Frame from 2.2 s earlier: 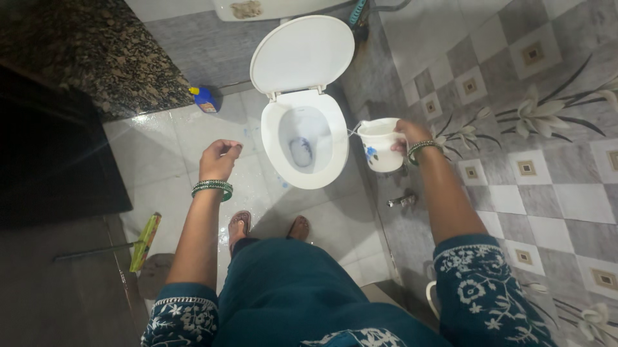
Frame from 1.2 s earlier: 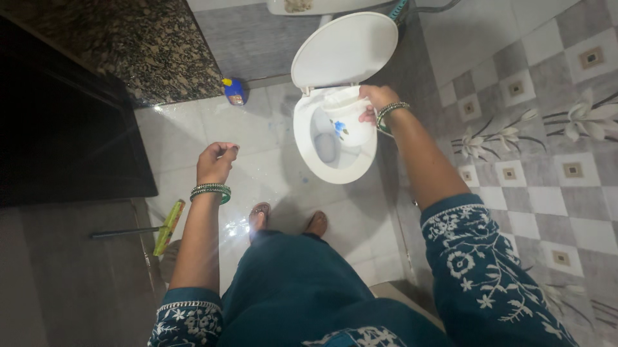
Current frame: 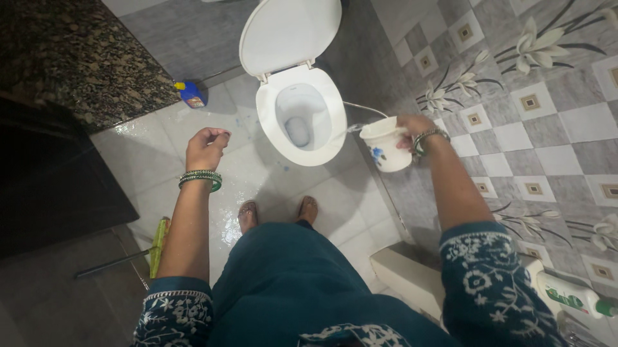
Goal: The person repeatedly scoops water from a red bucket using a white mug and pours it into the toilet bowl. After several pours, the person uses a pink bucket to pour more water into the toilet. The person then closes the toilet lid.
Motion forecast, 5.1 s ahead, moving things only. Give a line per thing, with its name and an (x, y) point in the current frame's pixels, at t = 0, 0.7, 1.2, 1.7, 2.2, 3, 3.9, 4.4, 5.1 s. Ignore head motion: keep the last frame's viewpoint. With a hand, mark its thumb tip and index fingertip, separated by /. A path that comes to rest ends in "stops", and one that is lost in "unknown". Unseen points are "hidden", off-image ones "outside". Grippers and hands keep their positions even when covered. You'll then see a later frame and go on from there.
white mug with blue flowers: (387, 145) (368, 67) (331, 74) (374, 144) (413, 121) (441, 275) (315, 331) (330, 343) (305, 345)
left hand: (226, 135)/(227, 135) (223, 139)/(222, 139) (216, 137)/(215, 137) (237, 123)/(236, 124) (254, 123)/(253, 122) (324, 136)/(324, 136) (325, 264)/(325, 262) (304, 268)/(304, 264) (299, 252)/(296, 247)
right hand: (398, 121)/(398, 127) (380, 29)/(383, 37) (333, 40)/(340, 49) (370, 113)/(375, 122) (422, 99)/(423, 116) (427, 294)/(416, 289) (307, 335)/(303, 340) outside outside

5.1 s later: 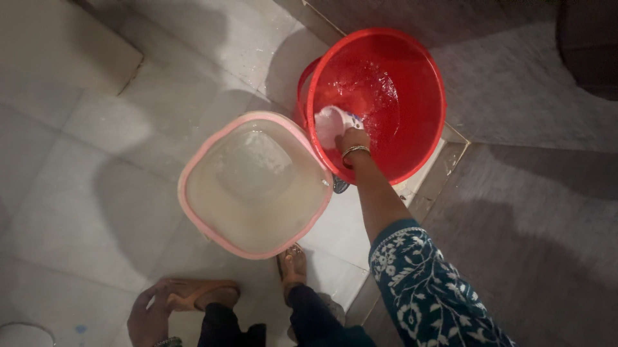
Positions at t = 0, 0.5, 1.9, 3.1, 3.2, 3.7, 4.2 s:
white mug with blue flowers: (335, 125) (375, 122) outside hidden hidden hidden hidden
left hand: (165, 285)/(165, 285) (125, 323)/(128, 317) outside unknown
right hand: (342, 133)/(346, 136) (388, 158)/(380, 162) outside unknown

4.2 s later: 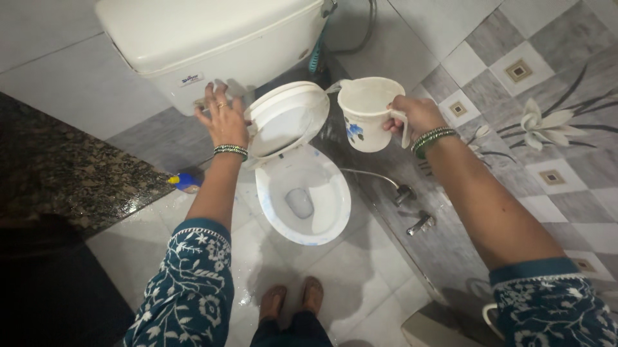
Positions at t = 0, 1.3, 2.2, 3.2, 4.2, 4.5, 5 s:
white mug with blue flowers: (370, 114) (287, 146) (271, 139) (284, 143) (276, 157) (291, 166) (358, 137)
left hand: (251, 124)/(239, 102) (113, 331)/(99, 311) outside/(72, 336) (115, 304)/(103, 288) (219, 226)/(216, 212) (217, 230)/(215, 216) (228, 236)/(226, 226)
right hand: (395, 103)/(390, 112) (293, 120)/(301, 125) (271, 108)/(278, 109) (284, 109)/(290, 112) (269, 130)/(284, 126) (290, 138)/(303, 139) (357, 108)/(360, 114)

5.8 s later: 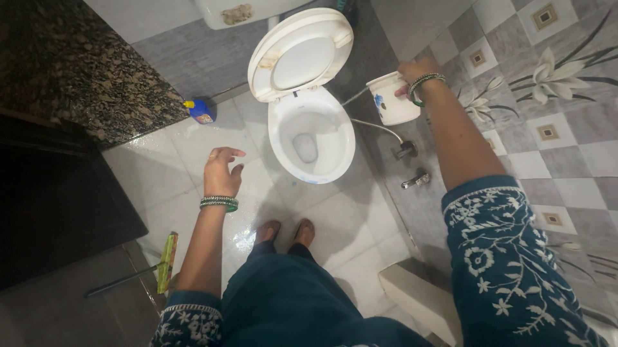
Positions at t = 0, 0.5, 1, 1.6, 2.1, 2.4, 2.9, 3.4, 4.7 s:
white mug with blue flowers: (393, 98) (366, 96) (332, 116) (359, 169) (420, 264) outside outside outside (377, 264)
left hand: (240, 167)/(241, 156) (232, 174)/(233, 162) (227, 176)/(229, 164) (260, 169)/(264, 158) (326, 191)/(335, 184) (364, 255)/(375, 255) (341, 313)/(349, 317) (301, 250)/(304, 246) (297, 169)/(304, 161)
right hand: (402, 66)/(403, 77) (366, 62)/(373, 70) (328, 87)/(334, 94) (355, 151)/(368, 156) (420, 281)/(409, 282) outside outside outside (385, 290)/(368, 289)

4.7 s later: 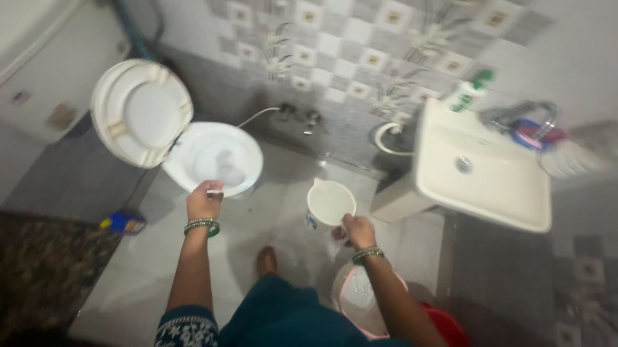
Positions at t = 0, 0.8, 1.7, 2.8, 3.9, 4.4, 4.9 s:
white mug with blue flowers: (330, 204) (299, 157) (266, 182) (265, 184) (244, 129) (280, 131) (272, 146)
left hand: (222, 192)/(223, 183) (174, 205)/(170, 197) (152, 239)/(145, 232) (141, 258)/(132, 251) (150, 251)/(141, 244) (153, 239)/(145, 231) (155, 213)/(151, 202)
right hand: (348, 215)/(340, 225) (301, 153)/(304, 160) (262, 171)/(273, 177) (251, 174)/(262, 180) (213, 112)/(230, 117) (239, 140)/(247, 136) (274, 144)/(283, 155)

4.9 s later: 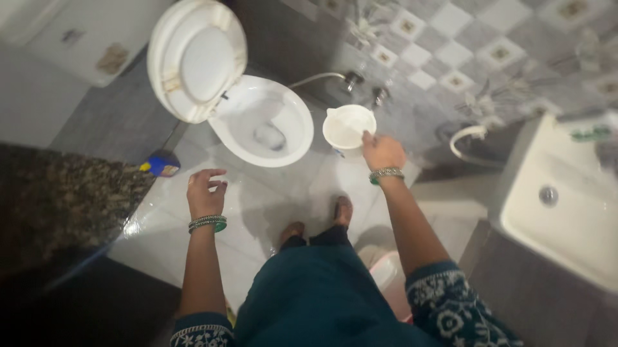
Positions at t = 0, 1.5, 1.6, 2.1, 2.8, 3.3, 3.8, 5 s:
white mug with blue flowers: (349, 130) (435, 332) (435, 332) (435, 332) hidden hidden hidden hidden
cream bucket with pink rim: (386, 280) (381, 294) (381, 296) (370, 266) (337, 328) (378, 332) (418, 335) (381, 248)
left hand: (226, 185)/(224, 172) (290, 236)/(287, 235) (282, 235)/(277, 233) (267, 244)/(263, 238) (206, 262)/(196, 257) (192, 264)/(183, 260) (199, 232)/(189, 227) (211, 210)/(203, 203)
right hand: (365, 135)/(369, 148) (345, 296)/(356, 299) (345, 295)/(352, 296) (359, 286)/(359, 284) (364, 255)/(348, 247) (398, 210)/(383, 208) (440, 186)/(414, 181) (445, 204)/(418, 199)

